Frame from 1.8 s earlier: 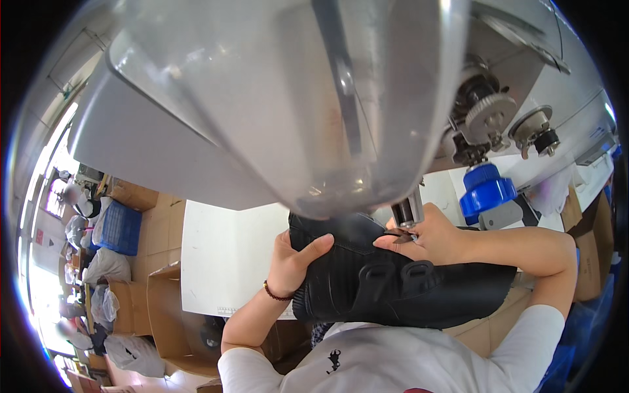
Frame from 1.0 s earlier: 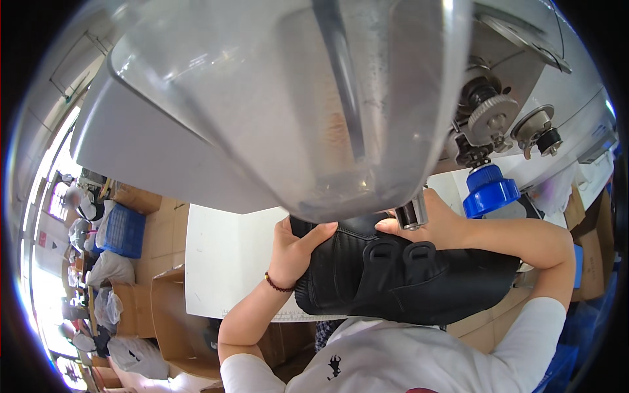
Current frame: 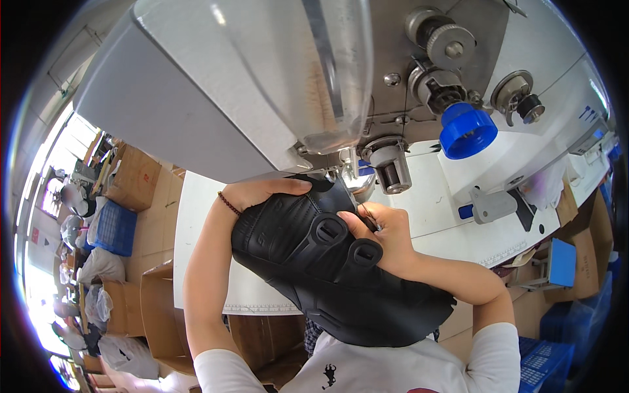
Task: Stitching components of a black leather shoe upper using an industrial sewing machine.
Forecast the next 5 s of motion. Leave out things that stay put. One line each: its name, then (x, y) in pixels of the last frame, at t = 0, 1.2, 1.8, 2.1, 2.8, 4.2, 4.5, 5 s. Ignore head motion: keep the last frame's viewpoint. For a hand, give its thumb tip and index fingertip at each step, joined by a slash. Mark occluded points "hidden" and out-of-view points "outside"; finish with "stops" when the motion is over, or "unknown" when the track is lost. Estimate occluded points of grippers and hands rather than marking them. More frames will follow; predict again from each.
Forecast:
black leather shoe upper: (329, 265) (336, 278) (339, 277) (338, 273) (341, 267) (317, 263) (316, 262) (311, 254)
thread snips: (369, 219) (367, 232) (367, 218) (366, 214) (380, 208) (375, 235) (377, 231) (374, 222)
left hand: (307, 189)/(310, 179) (309, 266)/(271, 218) (305, 252)/(263, 202) (303, 246)/(263, 194) (308, 242)/(255, 190) (283, 215)/(266, 165) (278, 209)/(266, 165) (277, 199)/(275, 166)
right hand: (346, 216)/(368, 229) (340, 226)/(351, 243) (339, 213)/(345, 227) (335, 209)/(347, 225) (348, 207)/(353, 214) (348, 227)/(372, 242) (350, 219)/(365, 234) (348, 211)/(358, 224)

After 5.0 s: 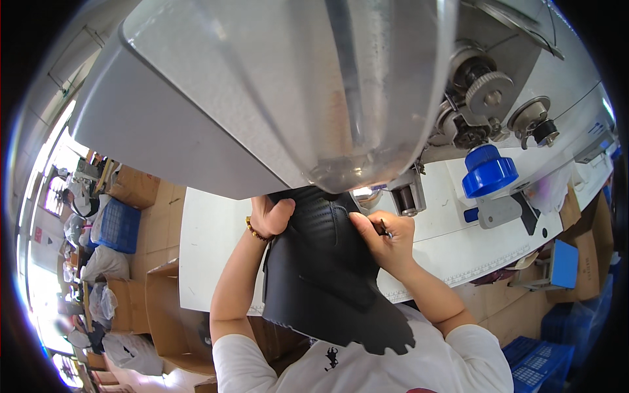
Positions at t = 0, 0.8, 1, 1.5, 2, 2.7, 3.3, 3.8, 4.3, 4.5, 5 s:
black leather shoe upper: (319, 260) (309, 257) (307, 255) (312, 222) (254, 240) (277, 266) (270, 261) (229, 240) stops
thread snips: (381, 228) (473, 232) hidden hidden hidden (329, 238) (375, 236) hidden hidden hidden hidden
domed metal bobbin cover: hidden hidden hidden (365, 185) (365, 185) (365, 185) (365, 185) (377, 182) (393, 192) stops
left hand: (285, 205)/(282, 171) (285, 176)/(288, 145) (282, 177)/(284, 141) (291, 187)/(296, 138) (230, 236)/(223, 187) (266, 267)/(256, 221) (253, 252)/(251, 207) (300, 356)/(309, 310) (265, 301)/(243, 270) (318, 300)/(302, 268) (389, 284)/(395, 254)
right hand: (357, 217)/(366, 230) (458, 207)/(460, 206) (606, 174)/(604, 165) unknown

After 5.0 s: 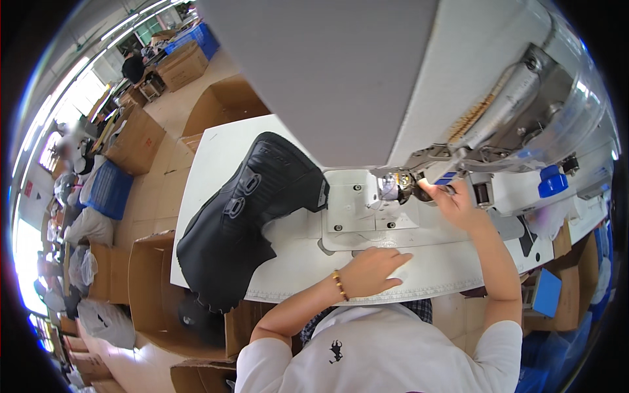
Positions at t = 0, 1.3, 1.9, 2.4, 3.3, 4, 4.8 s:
thread snips: hidden (425, 218) (421, 255) (568, 244) (448, 276) (473, 273) (502, 268)
gold bobbin: hidden hidden (399, 246) (404, 249) (457, 221) (457, 222) (477, 237)
silver bobbin with black thread: (569, 165) (569, 165) (569, 165) (569, 165) hidden (484, 258) hidden
left hand: (399, 282)/(409, 254) (411, 271)/(418, 255) (400, 223)/(421, 221) (400, 233)/(413, 254) (450, 214)/(465, 232) (454, 216)/(462, 225) (479, 238)/(470, 257)
right hand: (421, 195)/(427, 181) (425, 191)/(404, 186) (412, 256)/(415, 243) (553, 199)/(573, 190) (450, 259)/(449, 238) (578, 285)/(560, 288) (480, 261)/(492, 237)

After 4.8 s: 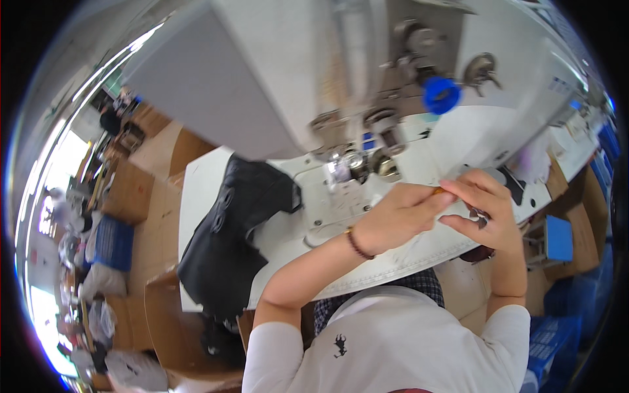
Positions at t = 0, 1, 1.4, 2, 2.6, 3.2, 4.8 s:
thread snips: (479, 216) (530, 131) (513, 122) (473, 153) (513, 132) (526, 125) (539, 176)
gold bobbin: (439, 192) (497, 82) stops
silver bobbin with black thread: hidden (400, 240) (425, 240) (405, 249) (387, 255) (405, 245) hidden
left hand: (441, 192)/(443, 215) (424, 233)/(439, 222) (436, 230)/(451, 220) (356, 239)/(366, 230) (382, 247)/(392, 239) (405, 237)/(416, 228) (363, 209)/(377, 194)
right hand: (454, 216)/(456, 188) (483, 95)/(499, 76) (471, 88)/(486, 72) (471, 115)/(470, 96) (480, 97)/(479, 97) (491, 102)/(489, 103) (526, 119)/(525, 118)

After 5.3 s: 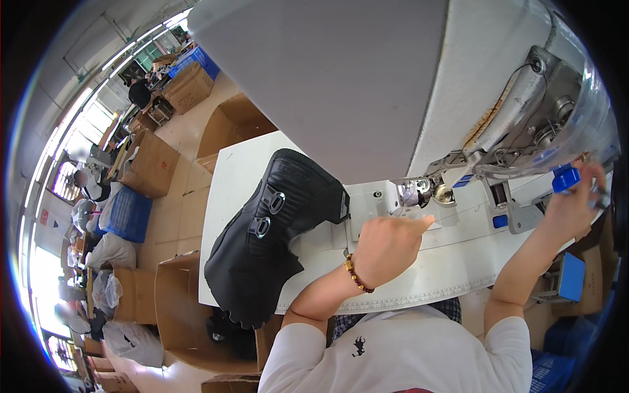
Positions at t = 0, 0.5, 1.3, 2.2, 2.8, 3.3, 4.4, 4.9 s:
thread snips: (599, 195) (593, 179) (571, 202) (577, 183) (581, 166) (474, 251) (453, 222) (461, 211)
silver bobbin with black thread: hidden hidden hidden hidden hidden hidden (388, 245) (397, 257)
left hand: (415, 230)/(432, 219) (418, 231)/(432, 219) (376, 287)/(394, 293) (374, 295)/(403, 299) (387, 351)/(386, 335) (377, 268)/(398, 241) (386, 247)/(393, 233) (392, 262)/(401, 247)
right hand: (593, 172)/(591, 167) (606, 151)/(601, 147) (563, 159)/(580, 144) unknown

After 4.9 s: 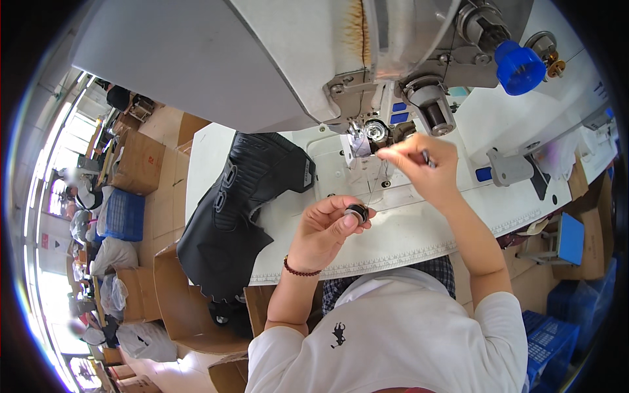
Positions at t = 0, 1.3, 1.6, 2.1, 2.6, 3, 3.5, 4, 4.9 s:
black leather shoe upper: (236, 206) (236, 206) (236, 206) (236, 206) (236, 206) (236, 206) (236, 206) (236, 206) (257, 217)
thread snips: (429, 159) (432, 151) (417, 157) (396, 198) (437, 174) (423, 163) hidden hidden (330, 196)
silver bobbin with black thread: (356, 214) (384, 146) hidden hidden hidden hidden hidden hidden hidden
left hand: (351, 220)/(360, 203) (400, 232)/(402, 227) (343, 211)/(354, 209) (339, 293)/(346, 282) (359, 162)/(348, 158) (372, 171)/(369, 170) (346, 230)/(341, 217) (188, 218)/(169, 201) (196, 200)/(187, 190)
right hand: (388, 154)/(393, 155) (398, 158)/(394, 139) (392, 165)/(396, 150) (383, 220)/(394, 193) (412, 176)/(418, 134) (396, 163)/(400, 133) unknown

